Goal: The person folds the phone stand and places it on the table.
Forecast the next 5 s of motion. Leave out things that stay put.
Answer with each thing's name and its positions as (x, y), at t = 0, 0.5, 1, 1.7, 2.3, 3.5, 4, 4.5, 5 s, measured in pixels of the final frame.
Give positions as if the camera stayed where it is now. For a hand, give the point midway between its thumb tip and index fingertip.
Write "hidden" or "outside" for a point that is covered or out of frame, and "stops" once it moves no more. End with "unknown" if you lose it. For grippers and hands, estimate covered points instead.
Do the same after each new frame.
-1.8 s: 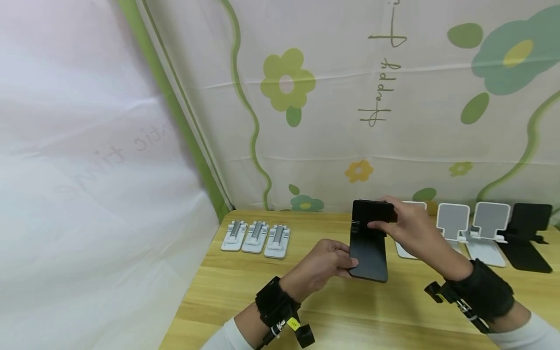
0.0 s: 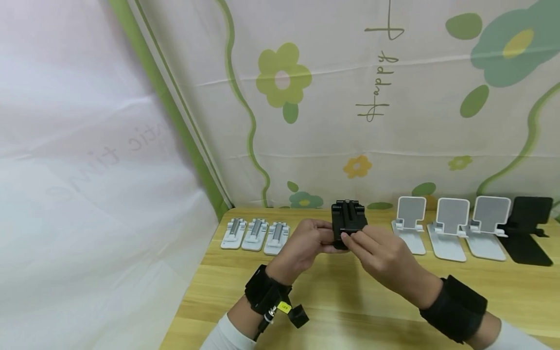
black folding phone stand: (348, 224) (349, 223) (352, 227) (353, 232) (353, 228) (311, 228) (303, 235) (305, 238) (306, 239)
left hand: (343, 233) (342, 233) (342, 234) (343, 234) (353, 242) (313, 239) (305, 250) (308, 255) (309, 258)
right hand: (348, 243) (364, 213) (362, 224) (364, 230) (362, 238) (379, 232) (396, 233) (402, 228) (407, 198)

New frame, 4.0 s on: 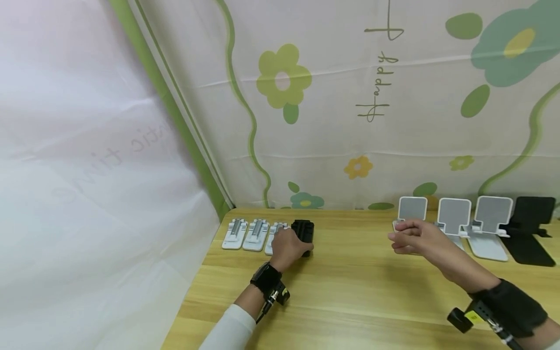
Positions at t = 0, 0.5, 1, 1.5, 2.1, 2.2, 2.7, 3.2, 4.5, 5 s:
white folding phone stand: (412, 217) (412, 217) (412, 217) (412, 226) (385, 222) (376, 223) (359, 230) (353, 222) (351, 233) (338, 226)
left hand: (306, 250) (309, 255) (310, 259) (305, 246) (329, 227) (337, 231) (351, 244) (348, 238) (346, 243) (335, 229)
right hand: (396, 233) (402, 228) (408, 199) (409, 201) (392, 197) (385, 197) (365, 203) (357, 206) (358, 208) (344, 232)

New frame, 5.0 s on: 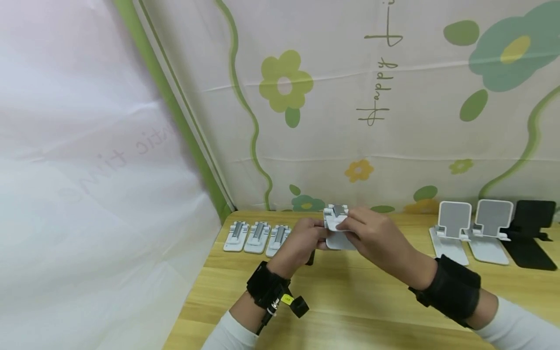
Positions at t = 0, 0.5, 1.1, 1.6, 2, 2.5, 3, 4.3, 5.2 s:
white folding phone stand: (338, 227) (334, 222) (341, 222) (343, 224) (343, 227) (342, 224) (304, 238) (226, 268) (222, 271)
white folding phone stand: (452, 232) (452, 232) (452, 232) (452, 232) (452, 232) (452, 232) (452, 232) (450, 233) (361, 239)
left hand: (336, 231) (332, 225) (335, 224) (336, 221) (336, 225) (353, 239) (304, 249) (226, 280) (340, 240)
right hand: (344, 234) (339, 233) (351, 221) (353, 225) (353, 228) (349, 236) (381, 217) (454, 207) (372, 209)

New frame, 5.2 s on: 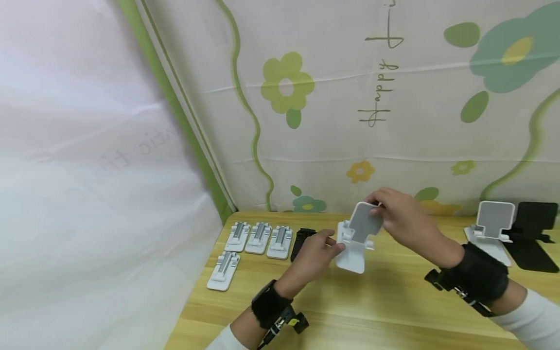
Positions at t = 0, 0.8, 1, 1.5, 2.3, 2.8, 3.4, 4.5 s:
white folding phone stand: (358, 237) (355, 232) (356, 233) (359, 237) (341, 230) (340, 229) (343, 230) (343, 235)
left hand: (340, 241) (346, 243) (347, 243) (350, 247) (335, 229) (331, 225) (330, 225) (346, 243)
right hand: (372, 210) (357, 220) (357, 220) (361, 212) (338, 247) (350, 220) (352, 226) (350, 243)

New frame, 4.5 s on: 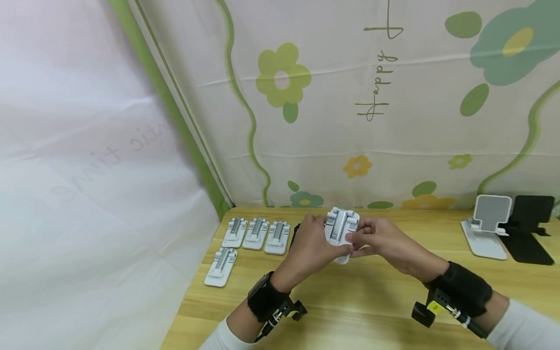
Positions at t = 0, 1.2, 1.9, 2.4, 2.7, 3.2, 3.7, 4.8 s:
white folding phone stand: (341, 230) (245, 267) stops
white folding phone stand: (488, 227) (481, 228) (484, 228) (419, 214) (367, 228) (353, 237) (351, 230) (349, 234)
left hand: (344, 238) (242, 274) (249, 276) (292, 236) (335, 238) (345, 244) stops
right hand: (349, 238) (489, 199) (493, 197) (433, 189) (378, 196) (359, 204) (352, 206) (354, 207)

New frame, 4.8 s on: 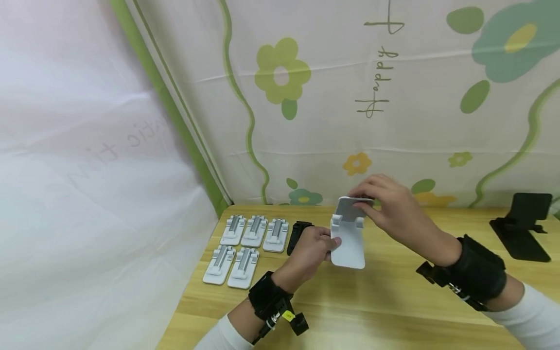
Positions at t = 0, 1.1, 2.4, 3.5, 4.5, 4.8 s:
white folding phone stand: (349, 231) (337, 224) (343, 226) (276, 264) (275, 267) (269, 267)
black folding phone stand: (522, 226) (522, 226) (522, 226) (517, 229) (497, 219) (425, 213)
left hand: (343, 241) (327, 223) (346, 233) (278, 275) (281, 272) (313, 238)
right hand: (354, 204) (348, 213) (350, 235) (506, 185) (511, 188) (451, 187)

